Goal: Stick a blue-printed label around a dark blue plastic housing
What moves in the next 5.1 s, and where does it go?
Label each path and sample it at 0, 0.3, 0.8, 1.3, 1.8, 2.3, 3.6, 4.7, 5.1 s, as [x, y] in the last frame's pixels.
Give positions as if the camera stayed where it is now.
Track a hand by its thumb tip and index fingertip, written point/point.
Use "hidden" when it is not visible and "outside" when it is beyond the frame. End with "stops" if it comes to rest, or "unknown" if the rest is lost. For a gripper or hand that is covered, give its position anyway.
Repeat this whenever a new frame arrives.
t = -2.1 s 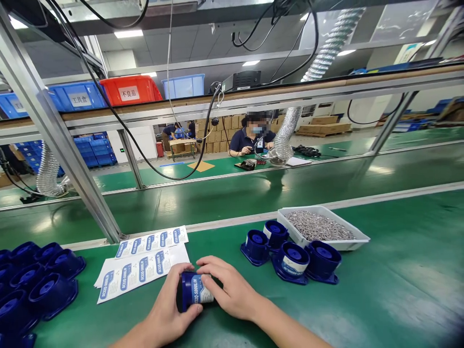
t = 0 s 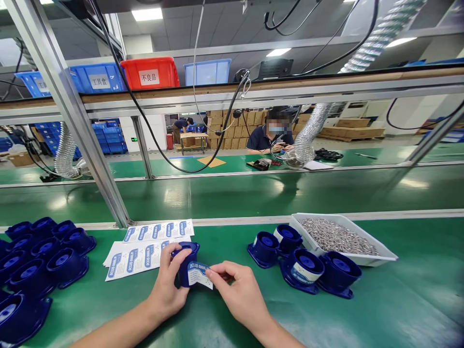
dark blue plastic housing: [187, 264] [184, 261] [180, 259] [168, 245] [181, 257] [171, 244] [192, 270] stops
blue and white printed label: [200, 276] [199, 273] [196, 273] [212, 257] [217, 257] [226, 248] [209, 273] [207, 278] [206, 276]
left hand: [185, 275]/[190, 251] [181, 272]/[189, 249] [179, 268]/[187, 249] [171, 253]/[166, 234] [186, 268]/[173, 239] [173, 251]/[157, 230] [195, 282]/[194, 248] stops
right hand: [207, 269]/[205, 279] [207, 270]/[204, 279] [206, 274]/[202, 280] [224, 263]/[221, 267] [222, 251]/[226, 259] [232, 243]/[235, 253] [210, 263]/[217, 275] [208, 269]/[214, 280] [207, 267]/[215, 279]

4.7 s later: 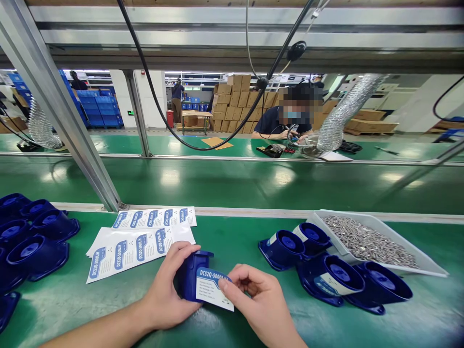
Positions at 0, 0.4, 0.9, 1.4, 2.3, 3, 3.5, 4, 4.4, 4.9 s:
right hand: [218, 278]/[223, 290] [218, 277]/[225, 290] [217, 278]/[225, 289] [217, 278]/[226, 290] [216, 277]/[224, 289] [216, 277]/[224, 288] [216, 276]/[223, 287] [215, 276]/[223, 286] [215, 276]/[222, 286] [216, 277]/[227, 273]

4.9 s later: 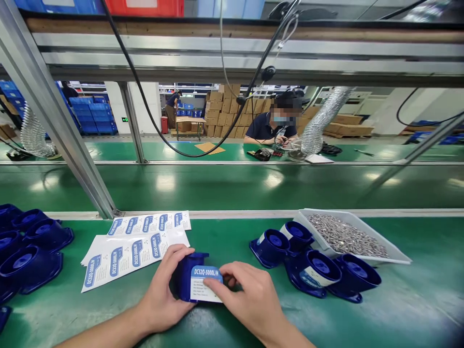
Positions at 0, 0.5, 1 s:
dark blue plastic housing: [191, 277] [200, 285] [201, 285]
blue and white printed label: [207, 284] [211, 295] [210, 290]
left hand: [197, 291]/[195, 253] [199, 295]/[206, 264] [196, 296]/[206, 262]
right hand: [209, 276]/[219, 272] [197, 282]/[203, 256] [194, 311]/[203, 258]

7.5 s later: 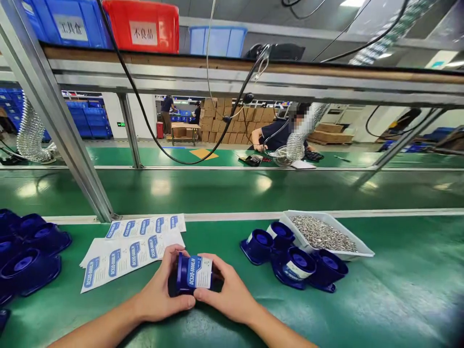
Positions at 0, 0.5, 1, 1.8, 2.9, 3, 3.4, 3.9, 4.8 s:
dark blue plastic housing: [193, 274] [191, 272] [190, 282] [189, 285] [186, 287] [187, 287] [187, 286] [188, 289] [188, 291]
blue and white printed label: [199, 273] [197, 272] [197, 281] [195, 291] [192, 289] [193, 289] [193, 289] [194, 292] [195, 295]
left hand: [193, 296]/[184, 253] [191, 287]/[191, 256] [192, 294]/[187, 273] [191, 298]/[185, 280] [185, 307]/[187, 271] [189, 307]/[188, 273] [194, 309]/[190, 273] [195, 308]/[191, 275] [199, 294]/[190, 282]
right hand: [194, 292]/[194, 259] [196, 294]/[196, 256] [197, 304]/[193, 262] [194, 307]/[191, 266] [190, 323]/[188, 267] [190, 314]/[189, 267] [192, 311]/[186, 268] [193, 314]/[187, 270] [197, 314]/[188, 273]

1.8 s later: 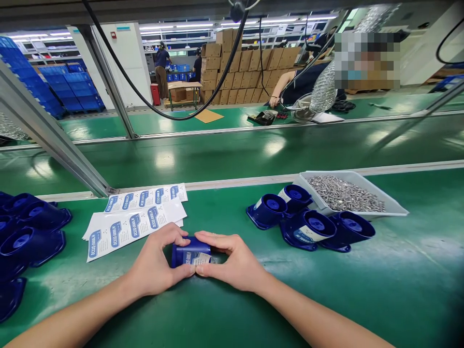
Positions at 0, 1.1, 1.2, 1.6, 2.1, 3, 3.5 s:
left hand: [193, 266]/[185, 251] [188, 273]/[188, 241] [191, 274]/[189, 243] [196, 277]/[192, 243] [197, 275]/[193, 245] [201, 263]/[191, 252] [195, 248]/[192, 255]
right hand: [196, 275]/[193, 236] [192, 289]/[189, 237] [193, 280]/[190, 237] [194, 278]/[186, 239] [195, 282]/[187, 241] [198, 283]/[189, 244] [200, 254]/[190, 246]

